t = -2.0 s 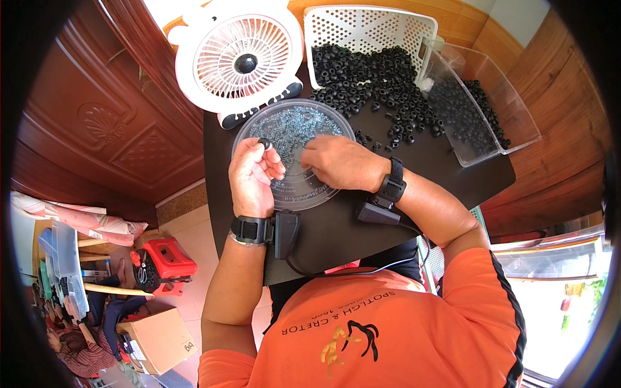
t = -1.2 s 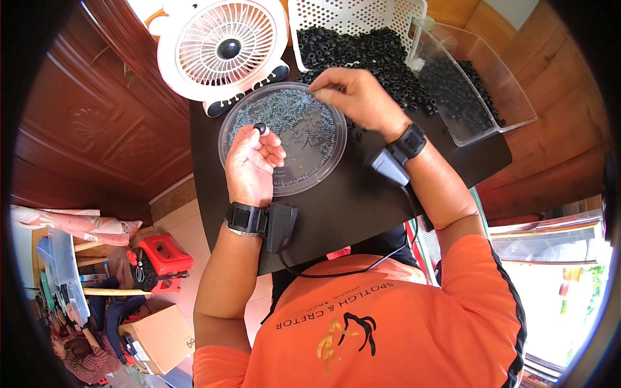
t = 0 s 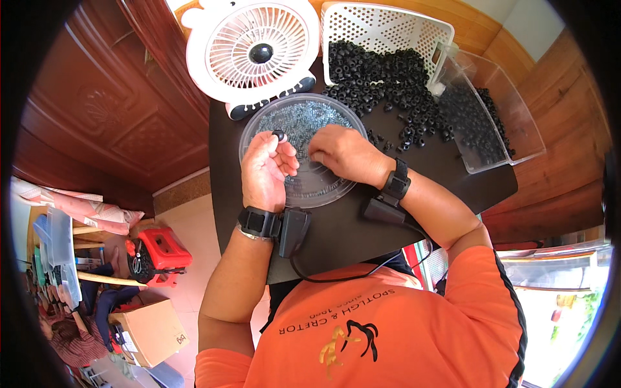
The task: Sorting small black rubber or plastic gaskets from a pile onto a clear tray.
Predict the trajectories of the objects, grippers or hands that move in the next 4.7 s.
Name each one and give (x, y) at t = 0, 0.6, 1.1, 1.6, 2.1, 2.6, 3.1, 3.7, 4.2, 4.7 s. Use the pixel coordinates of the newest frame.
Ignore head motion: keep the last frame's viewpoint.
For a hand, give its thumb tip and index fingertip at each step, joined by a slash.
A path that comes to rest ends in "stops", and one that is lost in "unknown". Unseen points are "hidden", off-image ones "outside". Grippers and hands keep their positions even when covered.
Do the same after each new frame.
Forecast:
black plastic cap: (278, 135) (310, 150) (301, 143) (304, 144) (313, 152) (306, 153) (306, 148) (326, 160) stops
left hand: (270, 137)/(281, 139) (299, 149)/(312, 150) (291, 144)/(302, 147) (297, 146)/(305, 146) (309, 152)/(312, 153) (299, 151)/(310, 151) (300, 149)/(306, 150) (321, 159)/(326, 161) stops
right hand: (320, 157)/(315, 152) (316, 140)/(313, 137) (317, 144)/(314, 145) (324, 133)/(321, 134) (329, 146)/(327, 141) (313, 162)/(311, 146) (384, 137)/(386, 131) (339, 145)/(332, 138) (338, 147)/(330, 143) (331, 144)/(323, 138)

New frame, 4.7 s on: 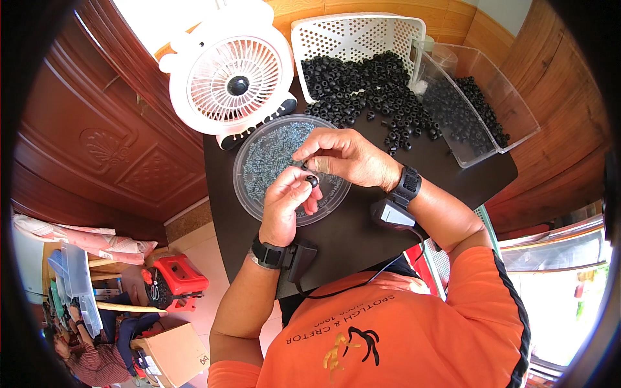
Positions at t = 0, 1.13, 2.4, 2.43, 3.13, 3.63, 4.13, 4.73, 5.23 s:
black plastic cap: (311, 180) (311, 180) (308, 181) (308, 181) (300, 175) (299, 179) stops
left hand: (307, 181)/(313, 183) (307, 182)/(314, 181) (304, 182)/(308, 180) (304, 182)/(309, 180) (294, 175)/(300, 173) (290, 173)/(303, 176) (286, 176)/(312, 174) (287, 178)/(315, 167) (291, 177)/(315, 161)
right hand: (310, 164)/(302, 159) (315, 163)/(313, 161) (312, 171)/(314, 170) (312, 171)/(314, 170) (303, 186)/(302, 165) (302, 191)/(294, 169) (303, 196)/(296, 168) (302, 197)/(299, 172) (305, 193)/(300, 173)

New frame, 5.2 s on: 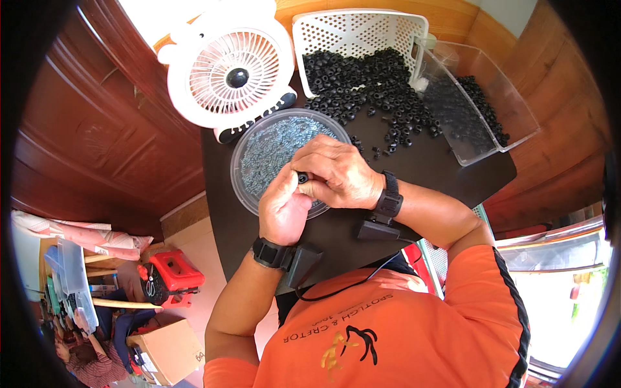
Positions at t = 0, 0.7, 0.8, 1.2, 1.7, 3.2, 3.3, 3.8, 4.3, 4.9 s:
left hand: (289, 172)/(314, 156) (284, 173)/(304, 166) (285, 173)/(305, 168) (285, 173)/(312, 177) (283, 173)/(304, 173) (298, 178)/(305, 198) (297, 178)/(304, 197) (289, 170)/(301, 181) (296, 174)/(307, 183) (297, 172)/(308, 180)
right hand: (303, 188)/(299, 168) (300, 192)/(294, 167) (299, 192)/(293, 167) (298, 189)/(297, 163) (296, 189)/(295, 167) (303, 192)/(318, 181) (303, 191)/(318, 181) (302, 182)/(301, 163) (400, 65)/(403, 59) (349, 115)/(345, 108)

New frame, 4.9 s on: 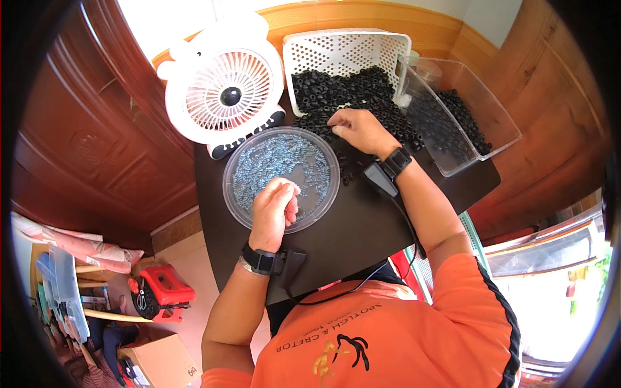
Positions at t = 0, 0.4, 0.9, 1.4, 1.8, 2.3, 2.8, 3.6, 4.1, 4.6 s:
black plastic cap: hidden (280, 175) (285, 178) (286, 182) (287, 184) (291, 190) (288, 186) hidden hidden hidden
left hand: (287, 185)/(298, 193) (272, 176)/(286, 184) (276, 177)/(286, 186) (288, 184)/(289, 192) (281, 181)/(285, 189) (285, 185)/(287, 195) (282, 182)/(285, 189) (287, 186)/(286, 194) (276, 181)/(278, 189) (282, 185)/(283, 193)
right hand: (337, 131)/(333, 125) (287, 178)/(283, 170) (291, 181)/(287, 176) (296, 189)/(292, 183) (298, 178)/(296, 169) (298, 199)/(305, 188) (295, 189)/(291, 181) (296, 192)/(293, 186) (302, 177)/(296, 171) (292, 199)/(295, 186)

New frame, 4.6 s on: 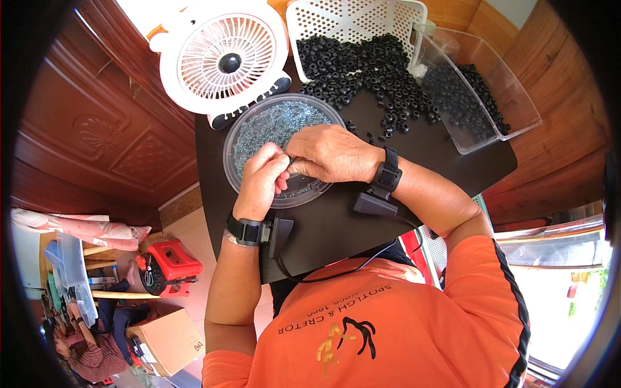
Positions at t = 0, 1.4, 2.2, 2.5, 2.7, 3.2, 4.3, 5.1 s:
black plastic cap: hidden (294, 156) hidden hidden hidden (296, 153) (284, 155) (253, 141)
left hand: (284, 155)/(286, 164) (287, 155)/(289, 161) (282, 154)/(285, 159) (287, 154)/(289, 165) (292, 160)/(292, 173) (290, 153)/(292, 166) (275, 146)/(285, 158) (244, 138)/(253, 143)
right hand: (294, 170)/(299, 156) (303, 157)/(297, 153) (291, 152)/(289, 152) (294, 160)/(290, 153) (302, 165)/(295, 157) (301, 152)/(290, 143) (285, 148)/(297, 148) (307, 148)/(306, 143)

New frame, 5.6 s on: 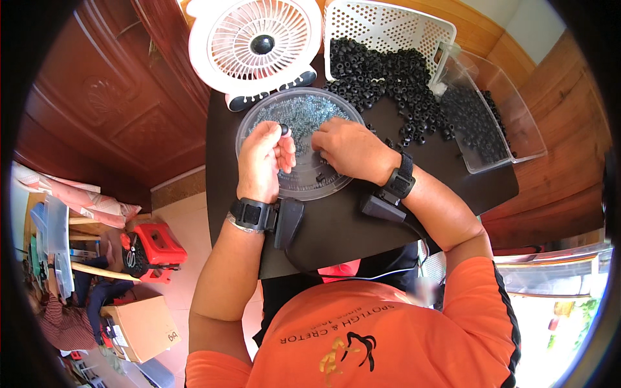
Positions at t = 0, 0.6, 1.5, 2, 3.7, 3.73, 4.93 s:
black plastic cap: (283, 130) (308, 143) (304, 138) (309, 144) stops
small black plastic insert: (320, 178) (320, 178) (320, 178) hidden (327, 130) (327, 130) (318, 136)
left hand: (276, 127)/(285, 133) (300, 138)/(309, 143) (288, 132)/(312, 130) (297, 134)/(320, 134) (294, 142)/(319, 146) stops
right hand: (326, 152)/(322, 148) (320, 122)/(314, 125) (312, 147)/(303, 133) (315, 149)/(306, 133) (332, 122)/(321, 124) (330, 123)/(321, 126) (323, 132)/(309, 134)

